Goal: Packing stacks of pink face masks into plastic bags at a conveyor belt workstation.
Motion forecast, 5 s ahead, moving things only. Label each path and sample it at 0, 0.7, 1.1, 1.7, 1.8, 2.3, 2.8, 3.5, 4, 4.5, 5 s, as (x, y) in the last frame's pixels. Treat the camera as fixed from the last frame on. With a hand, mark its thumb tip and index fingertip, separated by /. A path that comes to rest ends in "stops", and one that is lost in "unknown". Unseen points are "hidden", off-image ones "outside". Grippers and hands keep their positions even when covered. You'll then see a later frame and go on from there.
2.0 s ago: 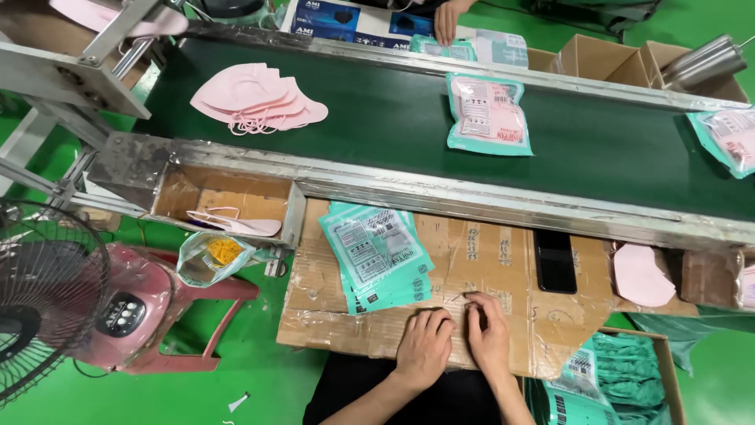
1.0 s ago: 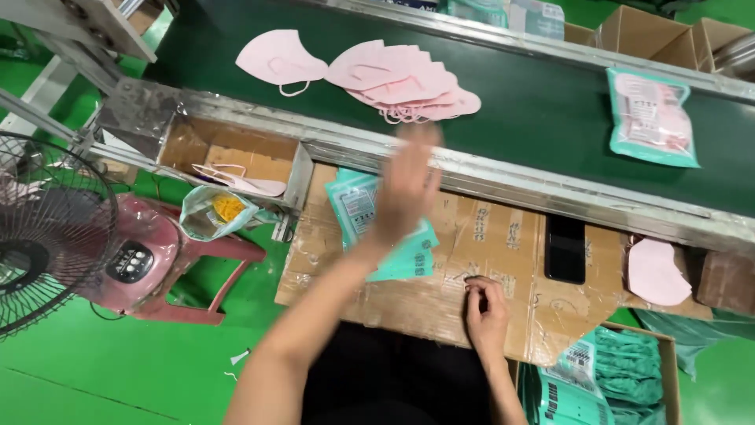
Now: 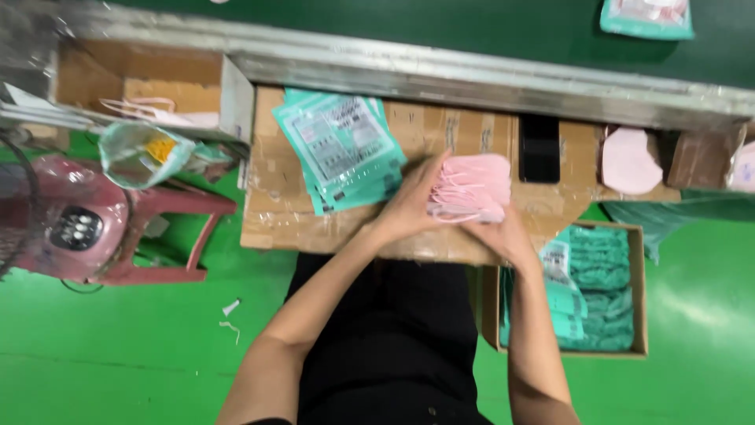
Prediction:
stack of pink face masks: (471, 188) (464, 192) (447, 176) (394, 182) (392, 196) (398, 203) (413, 150) (432, 231) (430, 239) (406, 240) (374, 244)
teal printed plastic bag: (340, 138) (340, 138) (329, 140) (323, 141) (334, 147) (359, 134) (394, 142) (430, 213) (433, 220) (446, 219) (416, 231)
left hand: (462, 223)/(445, 148) (451, 207)/(433, 159) (359, 181)/(361, 172) (365, 176)/(368, 165) (357, 168)/(359, 157) (373, 186)/(358, 161) (444, 242)/(442, 219) (386, 198)/(387, 199) (403, 199)/(403, 193) (416, 223)/(422, 215) (358, 215)/(361, 202)
right hand: (458, 217)/(465, 188) (464, 211)/(467, 187) (470, 174)/(467, 158) (404, 169)/(398, 164) (399, 183)/(403, 182) (406, 183)/(419, 157) (435, 183)/(424, 183) (495, 189)/(496, 186) (470, 203)/(471, 209) (435, 238)/(440, 228) (450, 243)/(453, 240)

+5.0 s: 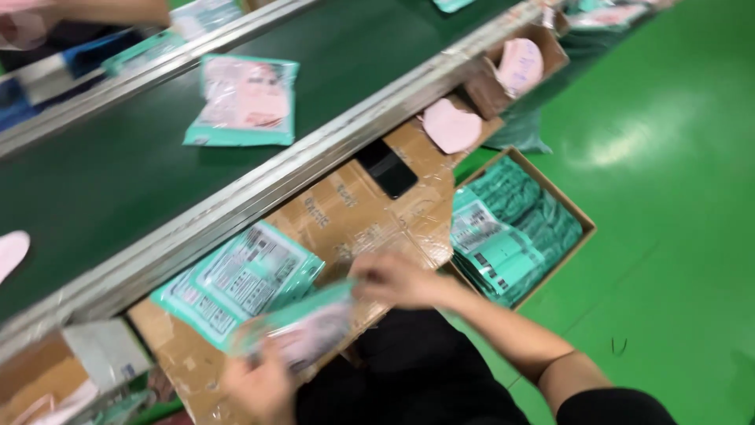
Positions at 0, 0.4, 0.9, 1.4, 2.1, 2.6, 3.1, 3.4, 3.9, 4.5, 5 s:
stack of pink face masks: (309, 334) (361, 217) hidden hidden hidden hidden hidden hidden hidden hidden hidden
teal printed plastic bag: (302, 328) (360, 212) hidden hidden hidden hidden hidden hidden hidden hidden hidden
stack of pink face masks: (9, 253) (9, 253) (9, 253) (9, 253) (9, 253) (9, 253) (9, 253) (9, 253) (9, 253) (224, 205) (334, 263)
left hand: (265, 334)/(260, 321) (267, 319)/(260, 301) (357, 311)/(355, 300) (355, 311)/(355, 304) (355, 301)/(354, 294) (346, 298)/(345, 296) (343, 298)/(343, 294) (259, 265)/(253, 257) (179, 235)/(164, 210) (273, 181)/(284, 172) (375, 284)/(309, 241)
right hand: (355, 293)/(356, 287) (394, 213)/(415, 222) (342, 248)/(337, 243) (337, 272)/(332, 259) (340, 261)/(332, 249) (330, 254)/(324, 243) (328, 254)/(322, 243) (327, 253)/(322, 244) (328, 257)/(322, 248) (355, 233)/(354, 195) (374, 265)/(371, 215)

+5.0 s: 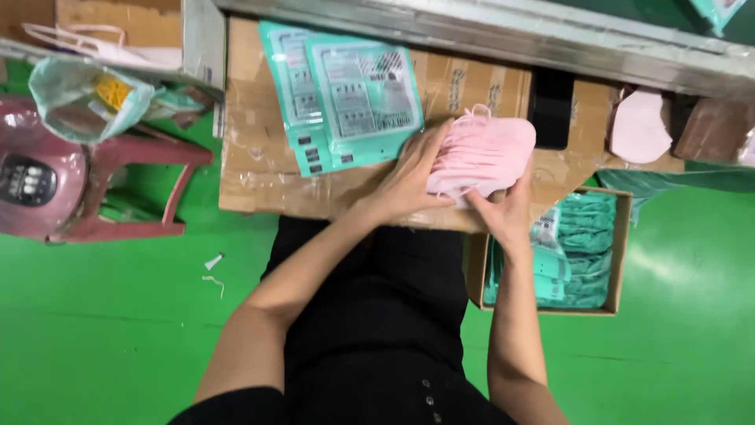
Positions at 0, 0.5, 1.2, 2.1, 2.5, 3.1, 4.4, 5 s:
stack of pink face masks: (481, 157) (473, 194) (407, 150) (427, 136) (420, 121) (427, 203) (360, 185) hidden
teal printed plastic bag: (367, 92) (367, 92) (349, 91) (403, 93) (423, 117) (434, 196) (373, 175) hidden
left hand: (457, 207)/(446, 120) (453, 193)/(457, 140) (377, 139)/(384, 127) (410, 152)/(404, 135) (457, 244)/(459, 218) (390, 160)/(392, 146) (338, 165)/(339, 144) (381, 181)/(389, 178)
right hand: (470, 192)/(511, 148) (453, 208)/(490, 168) (425, 141)/(424, 128) (447, 144)/(449, 126) (451, 161)/(445, 157) (488, 167)/(490, 160) (460, 201)/(460, 196) (749, 135)/outside

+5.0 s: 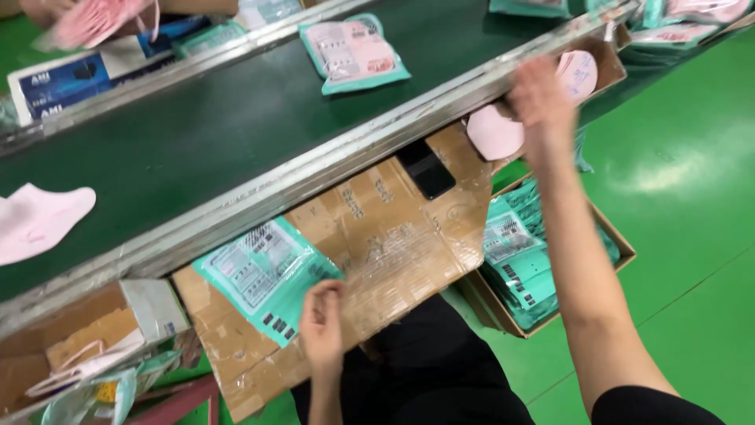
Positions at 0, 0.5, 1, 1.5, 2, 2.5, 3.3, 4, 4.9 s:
stack of pink face masks: (39, 221) (39, 221) (39, 221) (39, 221) (39, 221) (39, 221) (39, 221) (39, 221) (187, 128)
left hand: (328, 293)/(333, 285) (376, 288)/(376, 282) (375, 288)/(374, 287) (377, 291)/(376, 285) (378, 290)/(377, 285) (371, 280)/(368, 277) (367, 278)/(365, 277) (342, 267)/(339, 262) (220, 131)/(216, 126)
right hand: (536, 81)/(526, 65) (364, 252)/(359, 242) (363, 253)/(358, 243) (364, 255)/(360, 246) (367, 254)/(363, 246) (360, 244)/(357, 238) (358, 243)/(353, 238) (355, 244)/(351, 242) (367, 230)/(362, 221)

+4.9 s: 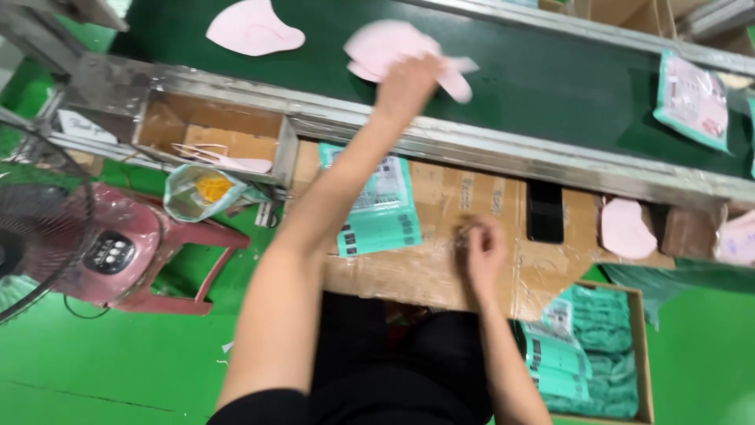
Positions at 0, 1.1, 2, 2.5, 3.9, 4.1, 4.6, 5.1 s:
stack of pink face masks: (405, 57) (486, 253) (407, 223) (425, 237) (443, 277) (444, 283) (417, 281) (416, 297)
teal printed plastic bag: (375, 183) (375, 183) (366, 180) (410, 191) (456, 263) (456, 272) (418, 269) (428, 278)
left hand: (435, 75)/(435, 69) (469, 274)/(468, 213) (375, 211)/(382, 204) (418, 224)/(422, 218) (422, 243)/(421, 231) (416, 241)/(419, 235) (423, 258)/(422, 253) (432, 271)/(431, 268)
right hand: (474, 229)/(476, 219) (464, 272)/(514, 227) (423, 215)/(420, 209) (436, 221)/(450, 217) (499, 255)/(500, 251) (504, 252)/(504, 252) (452, 278)/(457, 274) (435, 279)/(440, 275)

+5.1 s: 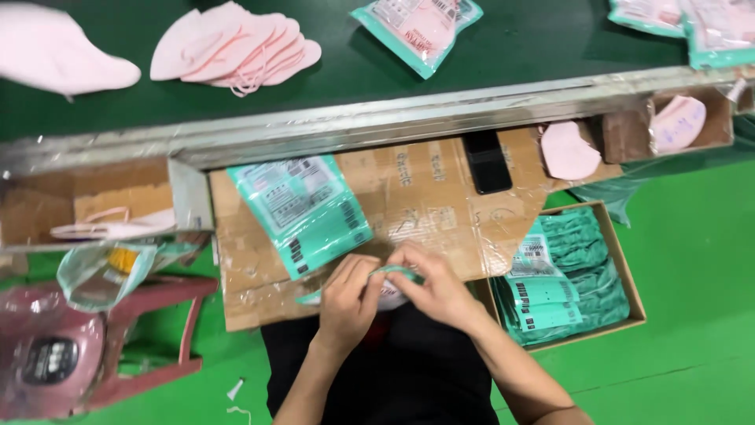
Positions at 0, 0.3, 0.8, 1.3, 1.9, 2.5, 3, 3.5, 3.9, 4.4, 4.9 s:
stack of pink face masks: (383, 294) (355, 283) hidden hidden hidden hidden hidden hidden hidden hidden hidden
teal printed plastic bag: (375, 287) (357, 271) hidden hidden hidden hidden hidden hidden hidden hidden hidden
left hand: (382, 272)/(381, 269) (310, 248)/(313, 235) (388, 261)/(391, 245) (395, 257)/(396, 249) (394, 259)/(393, 253) (391, 259)/(391, 254) (392, 260)/(391, 254) (391, 261)/(390, 255) (391, 261)/(390, 255) (390, 263)/(390, 255) (386, 252)/(387, 250)
right hand: (389, 275)/(393, 270) (436, 261)/(432, 246) (677, 100)/(663, 89) (395, 228)/(391, 222) (392, 227)/(386, 223) stops

